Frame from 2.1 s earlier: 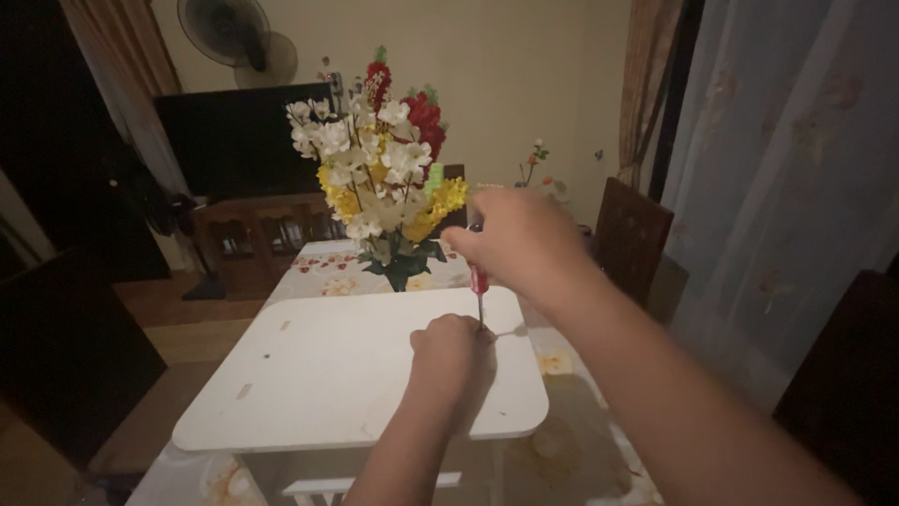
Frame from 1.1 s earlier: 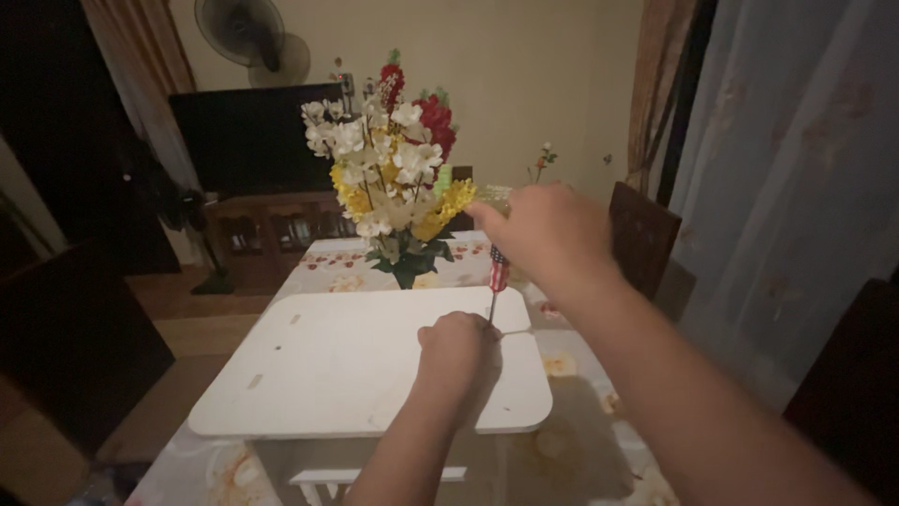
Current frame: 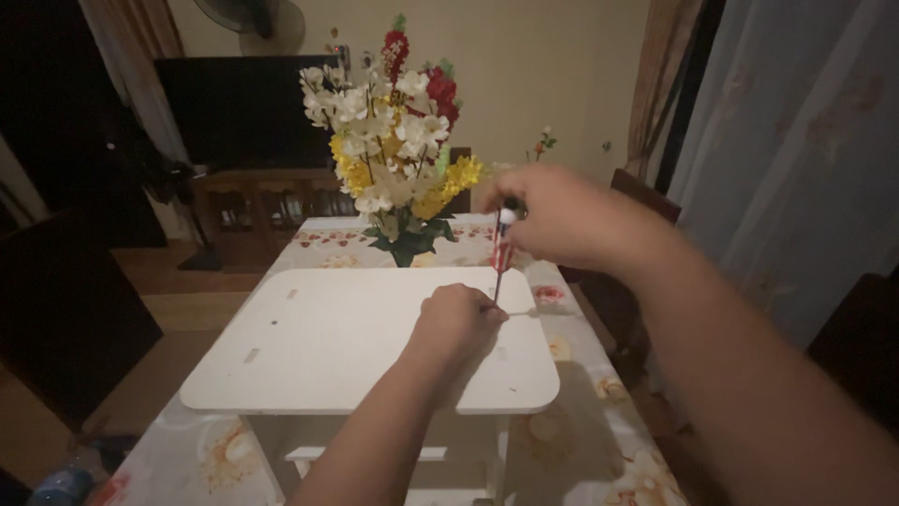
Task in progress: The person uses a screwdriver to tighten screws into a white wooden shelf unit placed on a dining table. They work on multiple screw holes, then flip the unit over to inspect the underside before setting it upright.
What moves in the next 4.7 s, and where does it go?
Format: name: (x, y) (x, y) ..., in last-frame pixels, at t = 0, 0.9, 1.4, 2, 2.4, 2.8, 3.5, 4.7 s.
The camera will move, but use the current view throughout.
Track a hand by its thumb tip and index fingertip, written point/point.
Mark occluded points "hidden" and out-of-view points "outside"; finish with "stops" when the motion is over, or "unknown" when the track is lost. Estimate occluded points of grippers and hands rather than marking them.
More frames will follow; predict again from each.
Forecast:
red, white and blue screwdriver: (501, 259) (494, 247) (498, 247) (509, 247) (504, 252) (529, 248) (520, 249) (510, 245)
right hand: (502, 240)/(486, 210) (492, 222)/(477, 195) (469, 217)/(505, 194) (485, 189)/(537, 199) (526, 232)/(503, 207) (519, 201)/(562, 201) (513, 200)/(548, 203) (530, 208)/(508, 188)

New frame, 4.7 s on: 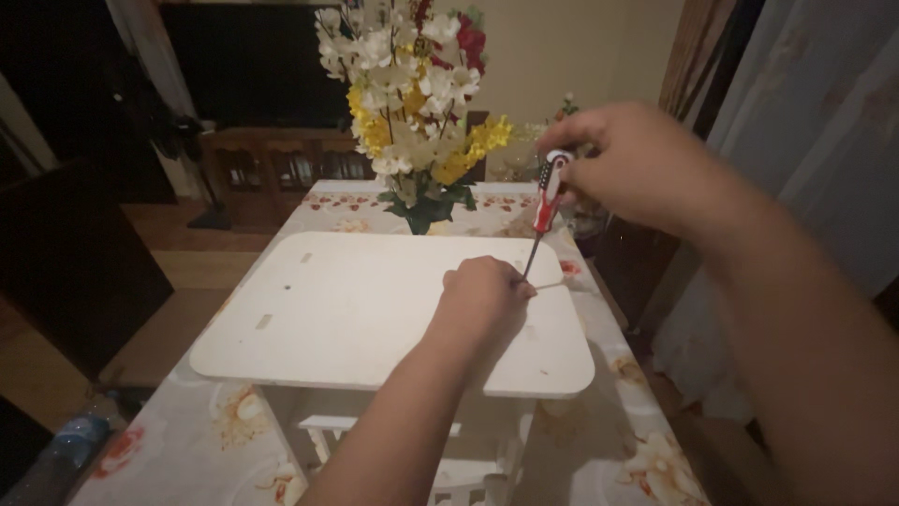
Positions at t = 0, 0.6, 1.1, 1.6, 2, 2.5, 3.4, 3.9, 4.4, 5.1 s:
right hand: (573, 174)/(548, 151) (544, 188)/(557, 142) (531, 157)/(591, 170) (566, 184)/(551, 167) (536, 151)/(607, 175) (545, 182)/(568, 179) (528, 142)/(599, 182) (559, 188)/(552, 152) (532, 179)/(558, 147) (515, 168)/(548, 152)

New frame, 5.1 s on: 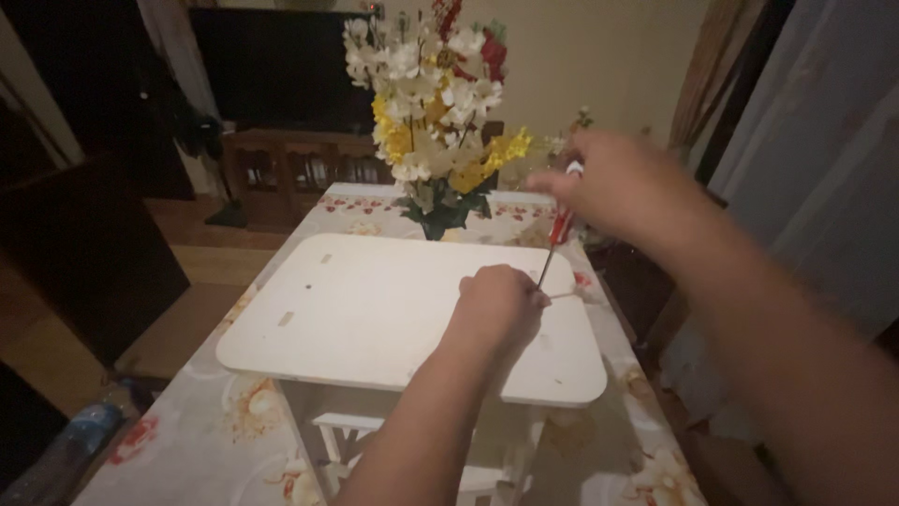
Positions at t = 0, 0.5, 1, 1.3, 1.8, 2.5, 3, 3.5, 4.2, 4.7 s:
right hand: (539, 179)/(572, 164) (566, 178)/(597, 183) (585, 209)/(563, 173) (553, 173)/(593, 180) (590, 218)/(565, 185) (596, 225)/(580, 170) (550, 166)/(614, 189) (595, 196)/(585, 168) (612, 204)/(599, 172) (566, 194)/(617, 187)

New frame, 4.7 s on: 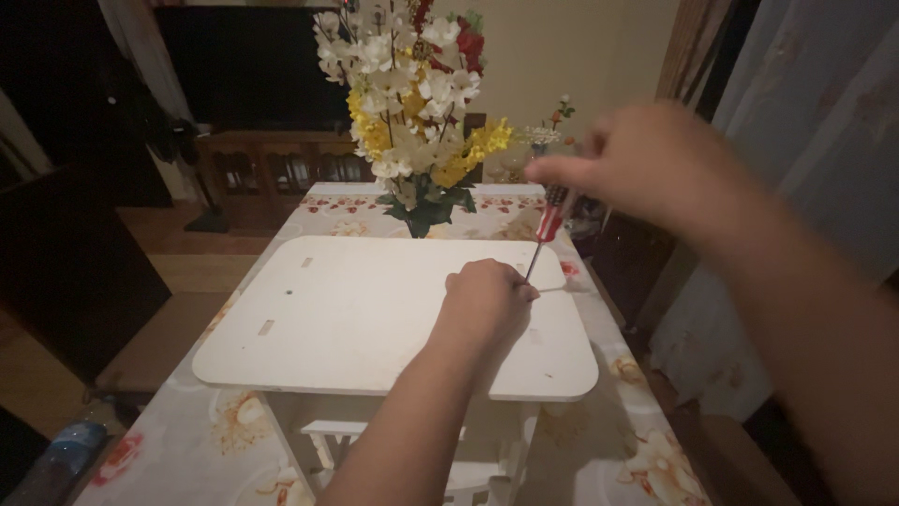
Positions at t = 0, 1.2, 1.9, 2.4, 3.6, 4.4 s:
right hand: (548, 181)/(598, 172) (572, 173)/(596, 171) (581, 182)/(588, 152) (555, 188)/(583, 153) (561, 169)/(581, 154) (532, 170)/(566, 167)

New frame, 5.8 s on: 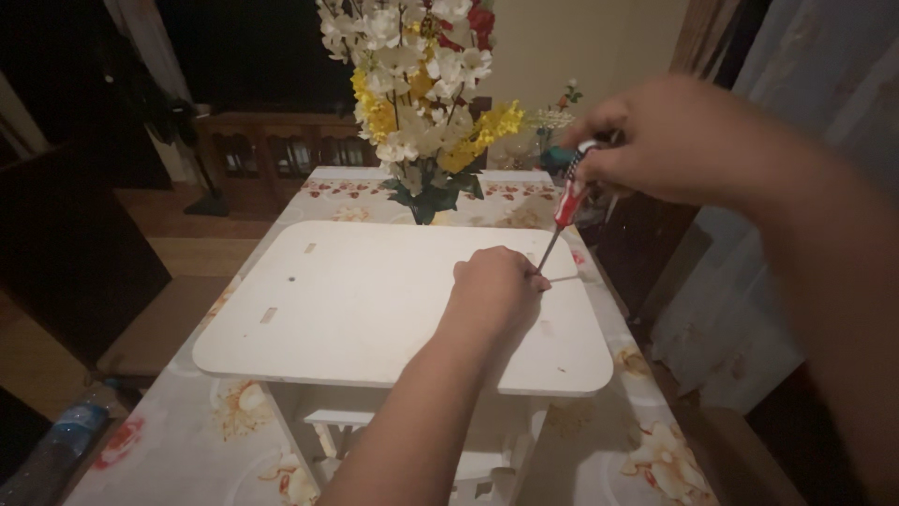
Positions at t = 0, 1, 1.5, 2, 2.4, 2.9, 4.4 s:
red, white and blue screwdriver: (566, 208) (571, 208) (575, 212) (589, 224) (434, 373) outside hidden
white wooden shelf unit: (399, 350) (399, 350) (399, 350) (399, 350) (399, 350) (399, 350) (418, 389)
left hand: (539, 281)/(541, 292) (543, 283)/(539, 289) (541, 282)/(536, 290) (527, 267)/(523, 265) (303, 332)/(293, 300) outside (395, 356)/(391, 301)
right hand: (591, 172)/(580, 144) (562, 147)/(624, 154) (587, 197)/(608, 152) (614, 201)/(666, 201) (475, 425)/(491, 371) outside (393, 323)/(406, 289)

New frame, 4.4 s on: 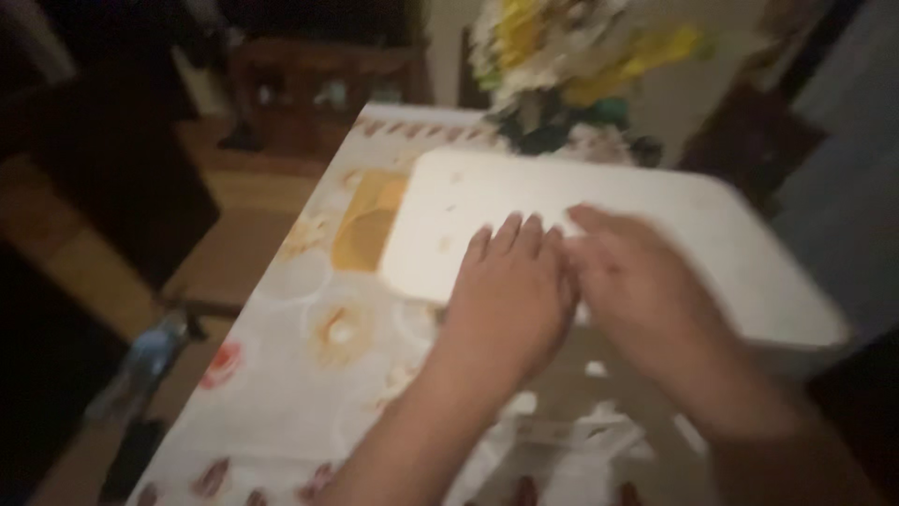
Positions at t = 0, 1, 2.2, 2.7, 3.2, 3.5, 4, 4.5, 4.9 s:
white wooden shelf unit: (597, 316) (558, 312) (460, 276) (418, 291) (486, 315) (488, 314) (487, 312) (485, 305) (481, 302)
left hand: (566, 284)/(556, 230) (554, 236)/(496, 208) (453, 196)/(447, 138) (279, 188)/(280, 198) (346, 278)/(345, 286) (350, 278)/(350, 287) (478, 303)/(445, 264) (589, 358)/(554, 291) (607, 373)/(578, 314)
right hand: (579, 249)/(578, 218) (731, 237)/(708, 256) (583, 302)/(611, 304) (557, 303)/(543, 331) (623, 294)/(629, 323) (621, 296)/(634, 325) (622, 290)/(629, 324) (627, 283)/(625, 317) (652, 284)/(618, 309)

